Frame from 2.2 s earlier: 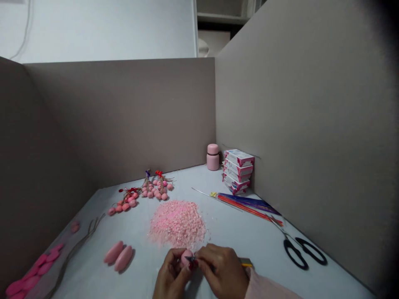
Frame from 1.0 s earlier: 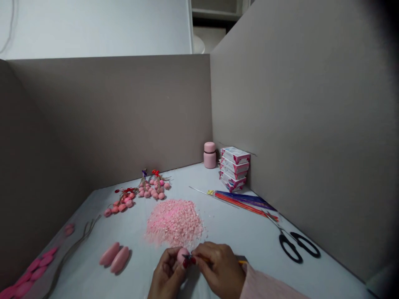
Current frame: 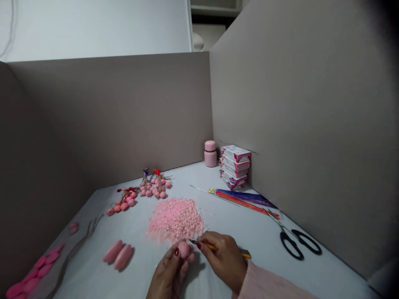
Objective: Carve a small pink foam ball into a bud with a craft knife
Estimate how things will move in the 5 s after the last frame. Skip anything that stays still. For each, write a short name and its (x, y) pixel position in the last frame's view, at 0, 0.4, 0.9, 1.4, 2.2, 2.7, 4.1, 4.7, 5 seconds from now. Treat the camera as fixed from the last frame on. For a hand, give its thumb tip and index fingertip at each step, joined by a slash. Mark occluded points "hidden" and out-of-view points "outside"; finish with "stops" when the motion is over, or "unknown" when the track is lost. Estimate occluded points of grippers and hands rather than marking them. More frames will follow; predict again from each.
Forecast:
small pink foam ball: (183, 250) (190, 256) (185, 252) stops
yellow-handled craft knife: (219, 249) (219, 251) (219, 250) (217, 255) (218, 255) (217, 256) (217, 256) (223, 248) (217, 258)
left hand: (183, 249)/(183, 243) (189, 256)/(192, 250) (187, 255)/(186, 243) (191, 255)/(189, 248) (191, 256)/(190, 251) (191, 259)/(191, 250) (189, 255)/(188, 248) (190, 258)/(190, 253) (190, 257)/(188, 250)
right hand: (200, 243)/(198, 250) (201, 247)/(198, 254) (200, 246)/(197, 252) (197, 255)/(194, 263) (198, 254)/(195, 263) (198, 256)/(195, 264) (197, 255)/(195, 262) (202, 243)/(201, 252) (197, 257)/(195, 265)

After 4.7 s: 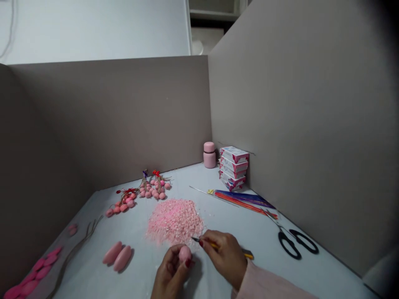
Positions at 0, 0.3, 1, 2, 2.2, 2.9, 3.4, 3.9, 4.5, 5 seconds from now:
small pink foam ball: (185, 254) (185, 254) (186, 256) (185, 256) (185, 257) (188, 258) (182, 254) (187, 256) (182, 252) (178, 248)
yellow-handled craft knife: (222, 248) (216, 258) (223, 245) (216, 257) (219, 256) (219, 251) (220, 251) (219, 250) (225, 244) (225, 244)
left hand: (189, 258)/(189, 253) (189, 257)/(187, 250) (190, 258)/(188, 254) (190, 258)/(188, 251) (190, 260)/(190, 254) (192, 260)/(190, 254) (185, 253)/(185, 244) (191, 259)/(190, 249) unknown
right hand: (202, 243)/(200, 252) (196, 257)/(194, 265) (203, 239)/(202, 247) (196, 258)/(194, 266) (200, 250)/(198, 259) (200, 248)/(198, 258) (200, 244)/(198, 252) (201, 246)/(199, 254) (206, 233)/(203, 239) (205, 237)/(204, 242)

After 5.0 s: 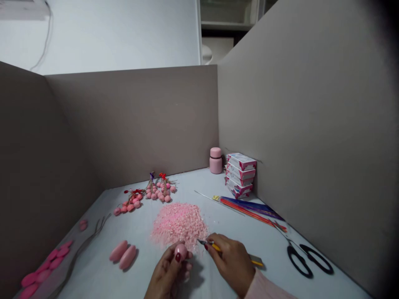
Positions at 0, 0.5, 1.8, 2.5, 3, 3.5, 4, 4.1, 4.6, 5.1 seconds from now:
small pink foam ball: (181, 252) (181, 256) (186, 258) (189, 264) (186, 260) stops
yellow-handled craft knife: (229, 252) (226, 253) (220, 266) (222, 264) (220, 267) (219, 268) (222, 264) (220, 268) (221, 266) (220, 264)
left hand: (181, 253)/(184, 247) (180, 253)/(187, 257) (187, 259)/(189, 258) (186, 262)/(191, 255) (184, 259)/(188, 264) (187, 261)/(189, 262) (184, 260)/(188, 258) (184, 260)/(187, 261) (184, 258)/(186, 256) (184, 257)/(185, 266)
right hand: (209, 244)/(207, 249) (209, 240)/(207, 246) (201, 264)/(198, 272) (201, 259)/(199, 269) (201, 260)/(199, 271) (199, 266)/(197, 275) (202, 255)/(201, 265) (200, 261)/(198, 270) (201, 259)/(200, 268) (202, 256)/(200, 266)

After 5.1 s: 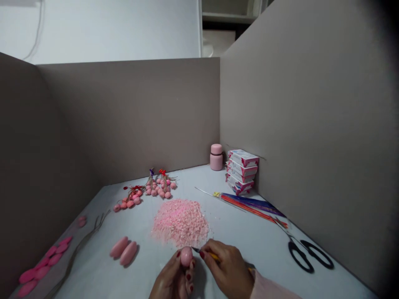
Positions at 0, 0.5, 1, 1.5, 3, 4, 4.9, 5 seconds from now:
left hand: (186, 253)/(188, 262) (190, 257)/(191, 257) (188, 253)/(186, 251) (193, 259)/(193, 252) (193, 258)/(191, 255) (197, 263)/(192, 262) stops
right hand: (204, 251)/(202, 262) (205, 248)/(205, 259) (203, 256)/(202, 265) (205, 251)/(203, 260) (204, 253)/(203, 262) (204, 258)/(203, 268) (204, 259)/(203, 268) (202, 264)/(201, 273)

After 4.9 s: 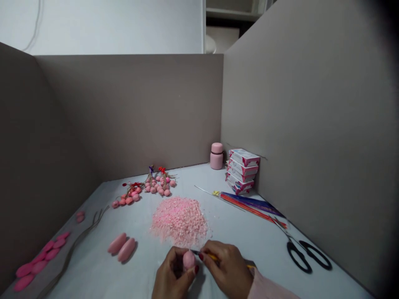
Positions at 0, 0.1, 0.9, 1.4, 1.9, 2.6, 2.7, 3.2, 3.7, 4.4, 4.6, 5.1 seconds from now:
left hand: (197, 263)/(191, 258) (196, 262)/(190, 258) (196, 261)/(191, 260) (194, 262)/(191, 257) (196, 263)/(192, 258) (191, 258)/(191, 250) (190, 258)/(190, 247) (192, 259)/(193, 257) (193, 260)/(193, 251) (194, 260)/(194, 255) (194, 260)/(194, 255) (193, 259)/(192, 249)
right hand: (203, 256)/(202, 266) (201, 262)/(200, 270) (201, 257)/(201, 266) (204, 253)/(202, 263) (203, 255)/(202, 264) (203, 248)/(202, 257) (203, 250)/(201, 259) (201, 258)/(199, 267) (204, 248)/(203, 258) (204, 253)/(202, 261) stops

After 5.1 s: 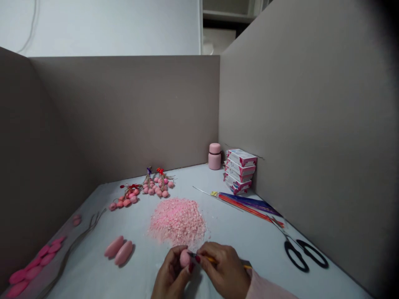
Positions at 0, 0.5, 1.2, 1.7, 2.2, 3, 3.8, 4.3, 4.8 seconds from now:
yellow-handled craft knife: (220, 262) (223, 254) (221, 257) (221, 257) (219, 260) (219, 262) (218, 263) (219, 262) (221, 260)
left hand: (191, 261)/(189, 251) (186, 256)/(187, 248) (181, 252)/(184, 243) (183, 253)/(185, 245) (187, 257)/(186, 246) (188, 258)/(188, 253) stops
right hand: (200, 256)/(199, 265) (204, 245)/(203, 255) (202, 248)/(200, 258) (202, 249)/(200, 258) (199, 255)/(198, 263) (200, 260)/(198, 268) (199, 258)/(197, 268) (199, 257)/(197, 266) (201, 252)/(200, 261)

